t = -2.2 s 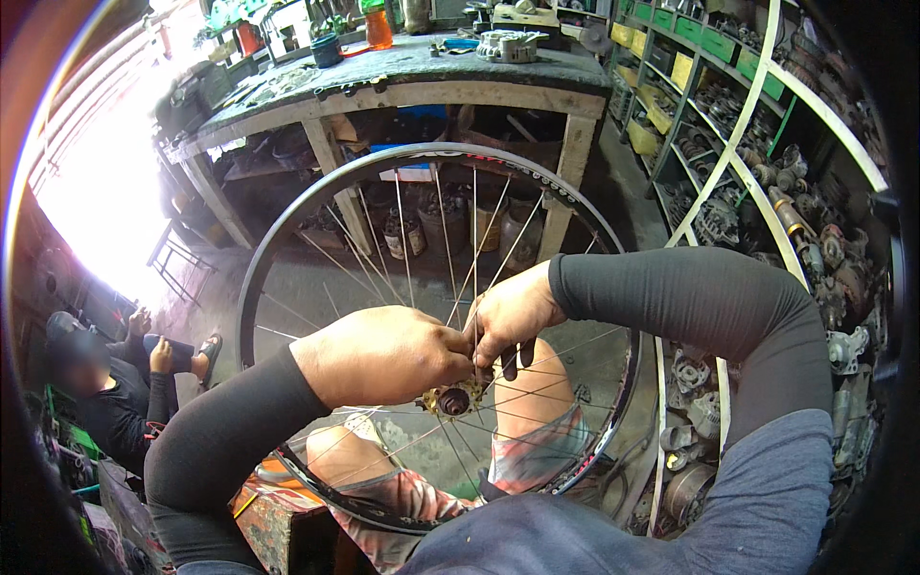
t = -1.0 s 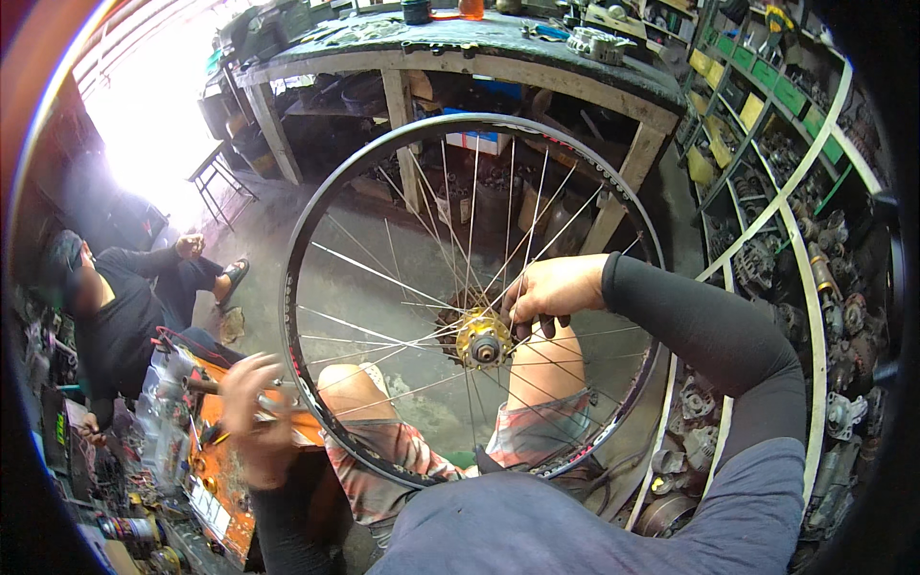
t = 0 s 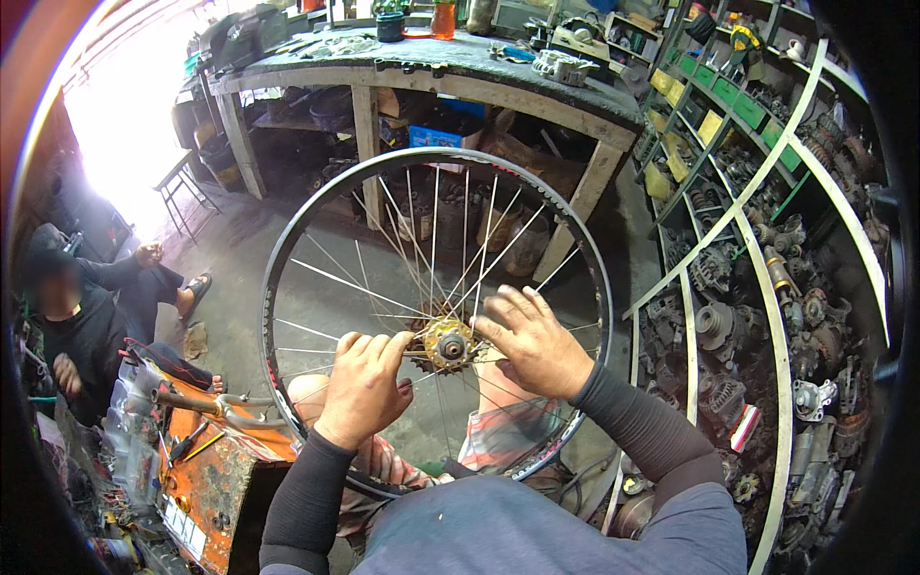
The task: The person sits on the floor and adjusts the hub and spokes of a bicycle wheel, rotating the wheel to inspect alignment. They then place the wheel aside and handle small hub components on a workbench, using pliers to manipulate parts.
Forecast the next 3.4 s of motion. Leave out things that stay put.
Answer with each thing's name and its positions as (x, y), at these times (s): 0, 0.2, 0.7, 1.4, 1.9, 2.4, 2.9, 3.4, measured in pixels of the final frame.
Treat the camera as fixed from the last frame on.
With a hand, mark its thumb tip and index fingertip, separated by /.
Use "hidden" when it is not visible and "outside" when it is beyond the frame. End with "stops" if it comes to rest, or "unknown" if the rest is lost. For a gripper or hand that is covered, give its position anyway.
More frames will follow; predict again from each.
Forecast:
bicycle wheel with gold hub: (446, 333) (445, 335) (446, 335) (442, 334) (448, 284) (403, 305) (383, 330) (378, 337)
left hand: (402, 383)/(408, 337) (397, 383)/(408, 337) (403, 386)/(411, 338) (406, 389)/(408, 344) (394, 354)/(395, 310) (389, 338)/(378, 314) (358, 305)/(357, 293) (367, 303)/(369, 290)
right hand: (503, 358)/(484, 325) (513, 352)/(504, 324) (511, 371)/(516, 360) (543, 353)/(560, 322) (702, 275)/(661, 235) (436, 294)/(432, 266) (401, 328)/(401, 313) (397, 335)/(394, 315)

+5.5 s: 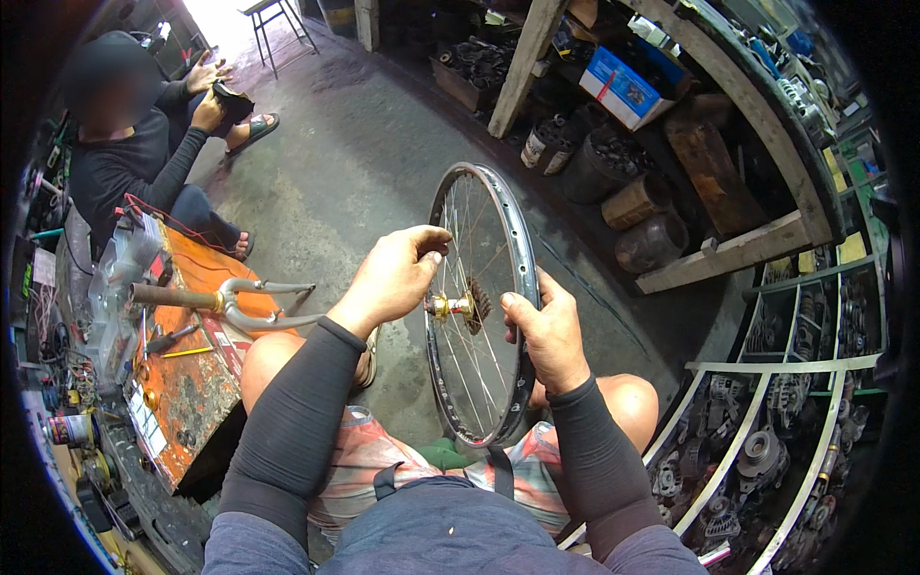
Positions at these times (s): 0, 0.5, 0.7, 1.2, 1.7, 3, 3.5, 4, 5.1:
bicycle wheel with gold hub: (474, 305) (473, 298) (474, 298) (474, 297) (474, 298) (432, 271) (434, 280) (474, 286) (477, 339)
left hand: (435, 254)/(443, 238) (434, 248)/(443, 232) (436, 249)/(445, 234) (438, 250)/(446, 234) (447, 254)/(452, 235) (420, 251)/(433, 188) (435, 267)/(449, 204) (466, 350)/(474, 276) (538, 415)/(564, 353)
right hand: (501, 296)/(503, 272) (500, 289)/(503, 266) (501, 289)/(504, 266) (501, 287)/(503, 269) (520, 270)/(508, 254) (434, 277)/(436, 283) (438, 297)/(446, 281) (470, 287)/(439, 303) (505, 317)/(470, 332)

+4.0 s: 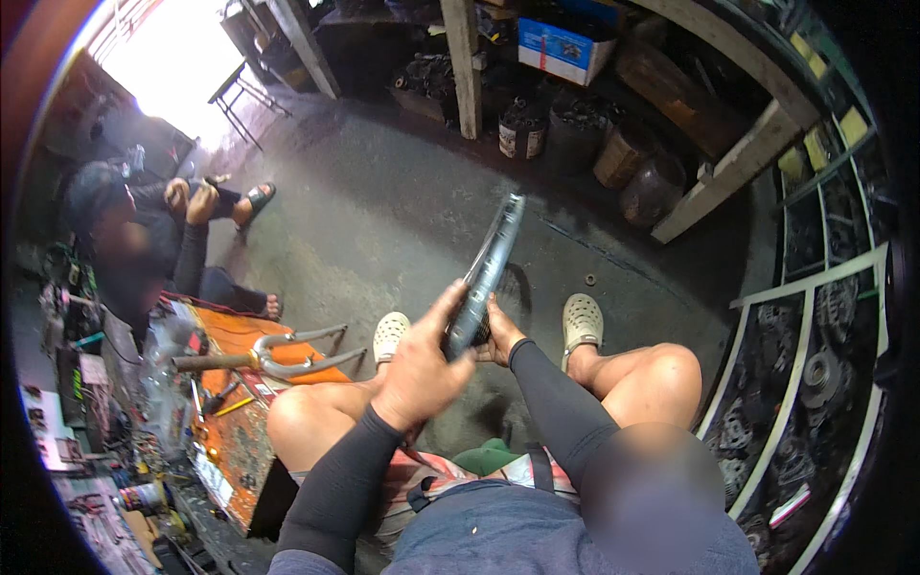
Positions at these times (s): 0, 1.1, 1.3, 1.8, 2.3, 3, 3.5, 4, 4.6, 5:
bicycle wheel with gold hub: (477, 290) (496, 340) (492, 337) (494, 330) (491, 332) (531, 313) (528, 337) (509, 335) (521, 341) (512, 346)
left hand: (467, 353)/(456, 282) (554, 401)/(563, 333) (550, 384)/(562, 314) (547, 369)/(552, 297) (556, 408)/(559, 339) (415, 239)/(416, 200) (472, 316)/(430, 246) (445, 321)/(412, 247) (477, 326)/(434, 236) (465, 336)/(427, 240)
right hand: (483, 292)/(460, 315) (526, 312)/(497, 335) (531, 312)/(501, 329) (553, 311)/(521, 323) (526, 306)/(503, 314) (541, 376)/(512, 265) (509, 297)/(486, 326) (523, 352)/(479, 309) (523, 316)/(483, 313) (537, 370)/(482, 305)

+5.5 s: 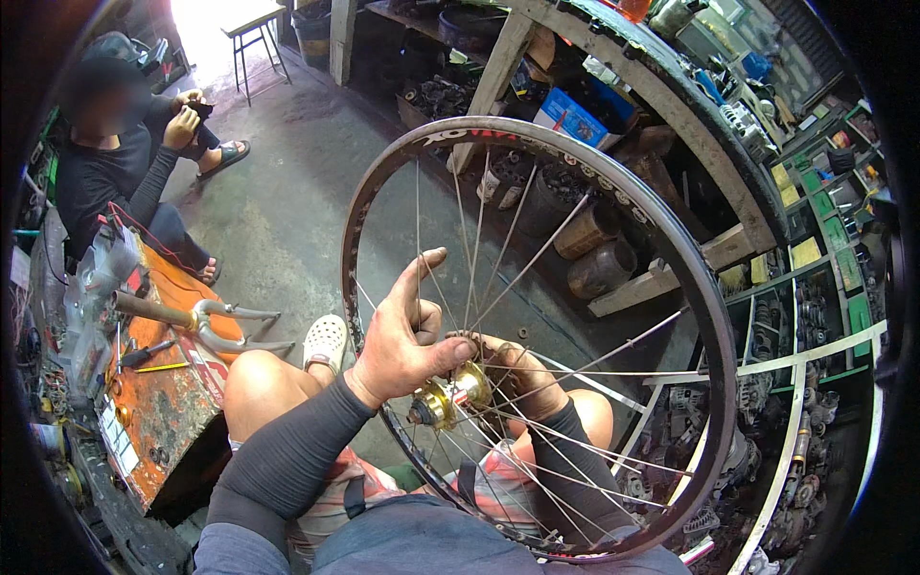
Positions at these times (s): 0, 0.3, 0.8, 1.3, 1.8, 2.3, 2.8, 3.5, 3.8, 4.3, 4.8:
bicycle wheel with gold hub: (496, 367) (503, 368) (500, 366) (499, 366) (492, 374) (534, 472) (532, 462) (439, 402) (464, 395) (477, 394) (465, 395)
left hand: (472, 347)/(434, 257) (480, 350)/(444, 258) (472, 346)/(438, 259) (428, 303)/(386, 229) (298, 152)/(275, 166) (299, 107)/(252, 92) (380, 86)/(340, 72) (320, 348)/(308, 333) (367, 390)/(353, 380) (419, 391)/(425, 376) (402, 361)/(394, 362)
right hand: (512, 346)/(450, 337) (528, 376)/(462, 331) (519, 369)/(456, 332) (535, 378)/(462, 329) (553, 413)/(532, 335) (624, 460)/(595, 397) (557, 426)/(465, 405) (473, 388)/(412, 394) (500, 372)/(427, 390) (519, 374)/(448, 398) (503, 376)/(432, 394)

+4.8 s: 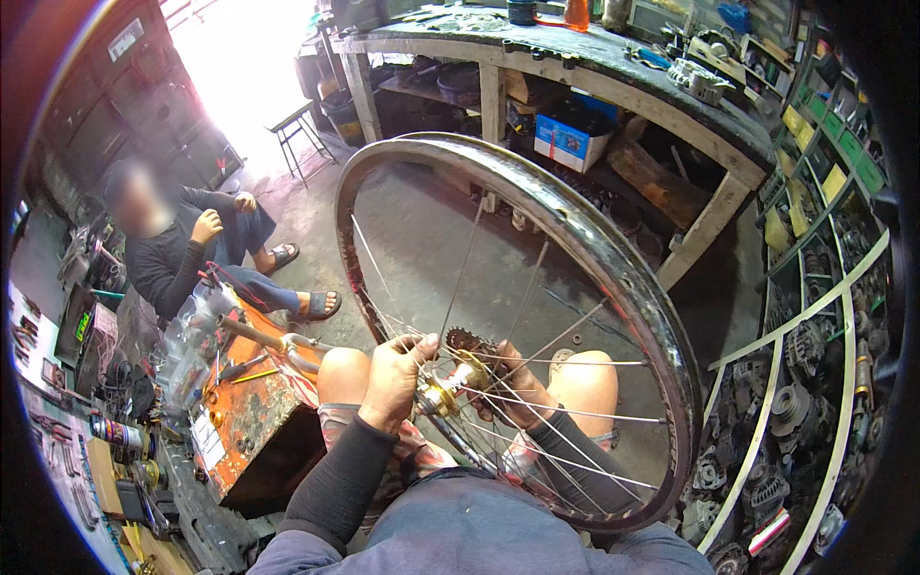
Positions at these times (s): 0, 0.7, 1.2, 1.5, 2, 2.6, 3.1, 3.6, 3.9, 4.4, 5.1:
bicycle wheel with gold hub: (486, 362) (451, 370) (453, 375) (453, 368) (441, 374) (429, 377) (448, 365) (413, 384) (445, 369) (451, 366) (488, 333)
left hand: (433, 338)/(432, 345) (377, 347)/(400, 354) (376, 368)/(379, 370) (378, 357)/(379, 351) (370, 334)/(366, 326) (361, 353)/(354, 342) (377, 344)/(363, 330) (358, 359)/(350, 345) (380, 366)/(364, 361) (386, 357)/(374, 352) (440, 340)/(438, 331)
right hand: (508, 338)/(459, 363) (486, 347)/(445, 374) (483, 341)/(449, 379) (483, 342)/(450, 377) (474, 339)/(428, 363) (479, 338)/(439, 368) (491, 341)/(441, 351) (469, 353)/(442, 361) (481, 349)/(433, 358) (478, 351)/(439, 363) (510, 331)/(477, 340)

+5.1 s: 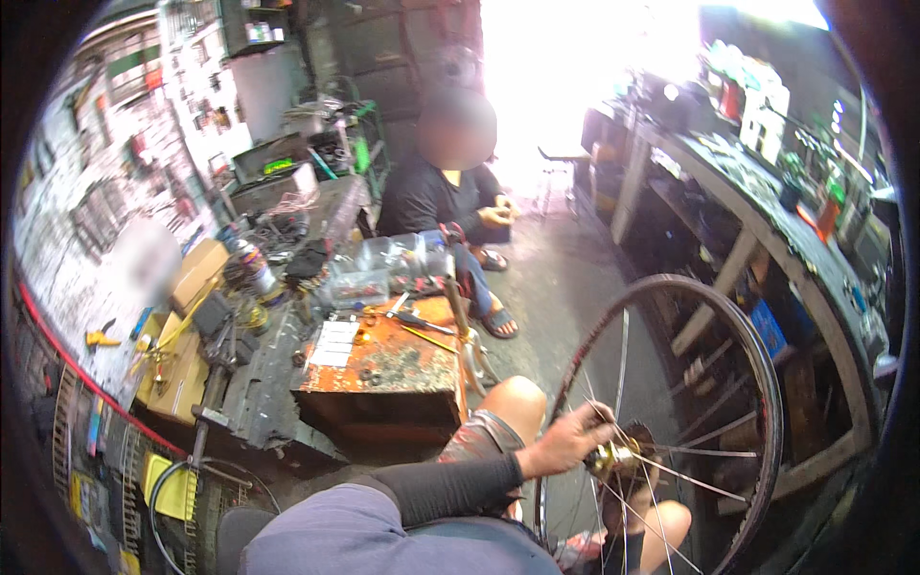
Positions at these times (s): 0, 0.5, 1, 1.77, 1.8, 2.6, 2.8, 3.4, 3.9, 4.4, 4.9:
bicycle wheel with gold hub: (640, 446) (637, 434) (647, 431) (649, 358) (637, 361) (369, 395) (352, 392) (380, 384) (426, 384) stops
left hand: (609, 428)/(611, 420) (622, 423)/(615, 415) (620, 416)/(608, 403) (626, 336)/(602, 324) (618, 338)/(595, 328) (325, 385)/(310, 380) (317, 372)/(308, 366) (365, 353)/(361, 350) (421, 345)/(418, 340) (411, 349)/(410, 346) (417, 354)/(417, 352)
right hand: (653, 455)/(622, 445) (641, 430)/(619, 423) (650, 441)/(635, 428) (676, 550)/(704, 498) (668, 542)/(696, 497) (587, 463)/(563, 426) (558, 438)/(540, 405) (518, 446)/(517, 429) (540, 451)/(536, 448) (541, 432)/(533, 432) (550, 416)/(568, 395)

